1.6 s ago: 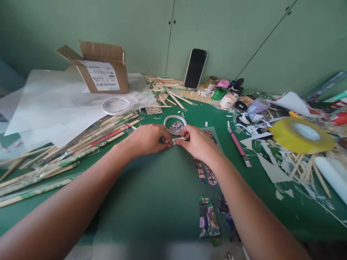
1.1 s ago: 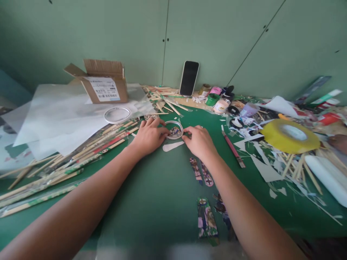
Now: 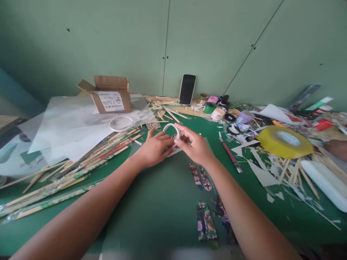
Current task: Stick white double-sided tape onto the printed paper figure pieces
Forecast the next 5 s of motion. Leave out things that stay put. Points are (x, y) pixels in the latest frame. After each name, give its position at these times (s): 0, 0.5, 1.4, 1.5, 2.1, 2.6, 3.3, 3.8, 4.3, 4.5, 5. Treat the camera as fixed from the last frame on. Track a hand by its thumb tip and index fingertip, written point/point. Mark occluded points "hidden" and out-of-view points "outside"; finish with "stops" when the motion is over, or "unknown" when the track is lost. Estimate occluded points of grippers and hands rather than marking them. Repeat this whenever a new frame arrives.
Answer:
white double-sided tape roll: (171, 134) (171, 130) (163, 134) (162, 134) (166, 133) (153, 129) (156, 133) stops
short strip of white tape: hidden hidden hidden hidden hidden (177, 128) (170, 134) (176, 142) (180, 147) stops
left hand: (172, 147)/(172, 149) (173, 144)/(174, 144) (171, 140)/(166, 146) (171, 140)/(166, 146) (173, 139)/(168, 147) (167, 135)/(168, 133) (170, 135)/(169, 140) (174, 141)/(173, 144) (171, 156)/(178, 156) stops
right hand: (176, 140)/(173, 125) (175, 139)/(175, 125) (177, 137)/(174, 137) (177, 138)/(174, 141) (176, 133)/(176, 137) (182, 137)/(175, 128) (183, 134)/(178, 132) (180, 141)/(179, 144) (184, 145)/(184, 152) (182, 145)/(180, 149) (182, 145)/(180, 148)

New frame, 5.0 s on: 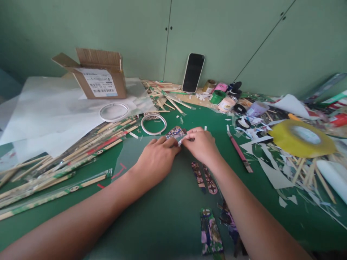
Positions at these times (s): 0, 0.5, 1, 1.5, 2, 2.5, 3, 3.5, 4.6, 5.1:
tapered white-backed paper figure piece: (179, 143) (180, 142) (181, 142) (179, 144) (179, 143) (180, 143) (176, 148) (176, 151) (161, 123) (167, 132)
short strip of white tape: (182, 140) (183, 139) (183, 138) (180, 142) (181, 141) (181, 140) hidden hidden hidden (161, 129)
left hand: (171, 153)/(179, 151) (172, 153)/(179, 152) (172, 152)/(179, 151) (174, 152)/(180, 151) (174, 152)/(180, 151) (175, 152)/(179, 151) (171, 150)/(177, 141) (167, 152)/(170, 146) (160, 127)/(157, 129) (173, 134)/(168, 138)
right hand: (184, 140)/(181, 143) (184, 140)/(181, 144) (188, 137)/(185, 140) (184, 140)/(180, 144) (184, 140)/(179, 143) (184, 135)/(183, 139) (188, 134)/(185, 137) (190, 127)/(186, 129) (173, 240)/(170, 203) (172, 135)/(174, 137)

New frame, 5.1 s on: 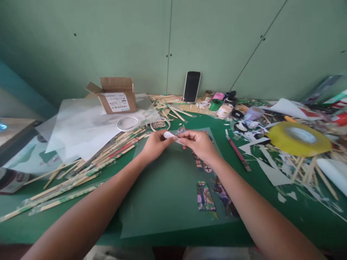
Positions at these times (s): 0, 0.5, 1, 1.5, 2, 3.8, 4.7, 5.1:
tapered white-backed paper figure piece: (172, 136) (177, 148) (178, 149) (177, 154) (177, 148) (176, 148) (181, 137) (182, 141)
short strip of white tape: (168, 134) (177, 139) (182, 141) (181, 141) (181, 141) hidden (183, 137) (182, 141)
left hand: (177, 138)/(174, 142) (182, 144)/(171, 150) (183, 145)/(174, 153) (184, 147)/(175, 156) (183, 144)/(177, 149) unknown
right hand: (177, 139)/(178, 140) (178, 140)/(178, 140) (179, 141)/(180, 142) (180, 141)/(182, 148) (182, 139)/(184, 148) (182, 140)/(185, 147) (187, 138)/(183, 140) (186, 139)/(183, 140)

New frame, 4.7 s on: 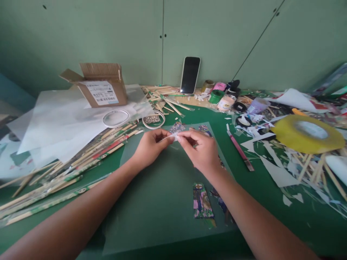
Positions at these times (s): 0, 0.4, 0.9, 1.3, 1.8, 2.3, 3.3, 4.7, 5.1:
tapered white-backed paper figure piece: (175, 135) (175, 141) (175, 142) (175, 143) (174, 143) (175, 140) (172, 140) (176, 140) (175, 135)
short strip of white tape: (177, 135) (176, 140) (177, 141) (176, 143) (176, 143) (187, 134) hidden hidden hidden
left hand: (179, 139)/(172, 140) (181, 141)/(174, 145) (179, 143)/(176, 145) (179, 144)/(175, 147) (179, 145)/(176, 147) (178, 142)/(174, 145) (175, 141)/(174, 142) (180, 147)/(175, 150) (178, 138)/(174, 144)
right hand: (181, 137)/(177, 138) (181, 137)/(177, 138) (178, 141)/(175, 144) (179, 142)/(176, 146) (179, 143)/(176, 146) (192, 134)/(191, 138) (178, 142)/(176, 146) (182, 142)/(178, 145) (179, 142)/(177, 143)

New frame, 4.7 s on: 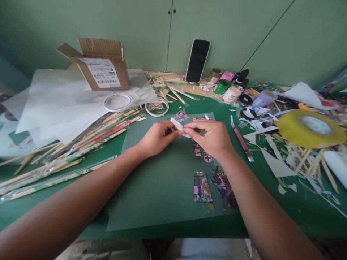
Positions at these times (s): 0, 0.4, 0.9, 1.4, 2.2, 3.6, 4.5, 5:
tapered white-backed paper figure piece: (179, 126) (180, 121) (182, 125) (183, 125) (183, 127) (179, 128) (184, 137) (185, 137)
left hand: (183, 133)/(178, 137) (182, 124)/(177, 130) (187, 128)/(182, 132) (189, 129)/(183, 132) (186, 128)/(181, 132) (189, 134)/(175, 138) (189, 137)/(177, 141) (189, 137)/(178, 141)
right hand: (185, 129)/(181, 131) (183, 128)/(181, 129) (186, 128)/(182, 128) (187, 129)/(182, 129) (190, 126)/(184, 126) (186, 129)/(181, 131) (187, 134)/(184, 139) (188, 132)/(184, 138)

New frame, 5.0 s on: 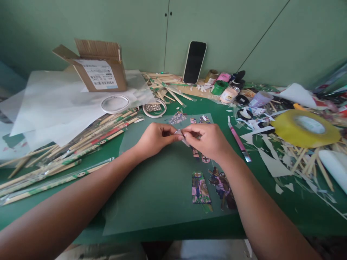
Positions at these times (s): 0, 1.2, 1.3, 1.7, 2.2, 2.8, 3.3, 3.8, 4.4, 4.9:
tapered white-backed paper figure piece: (183, 138) (175, 123) (176, 125) (176, 135) (173, 136) (171, 142) (171, 141) (169, 141) (178, 131) (178, 131)
left hand: (186, 138)/(176, 142) (185, 127)/(175, 130) (185, 130)/(177, 130) (183, 132)/(178, 122) (184, 131)/(180, 133) (182, 132)/(178, 135) (182, 132)/(178, 135) (179, 130)/(178, 133) stops
right hand: (186, 134)/(181, 139) (184, 124)/(186, 131) (186, 123)/(188, 131) (182, 128)/(183, 131) (184, 125)/(185, 131) (182, 131)/(184, 138) (184, 129)/(183, 132) (184, 128)/(178, 131) (183, 130)/(178, 132) (184, 131)/(179, 133)

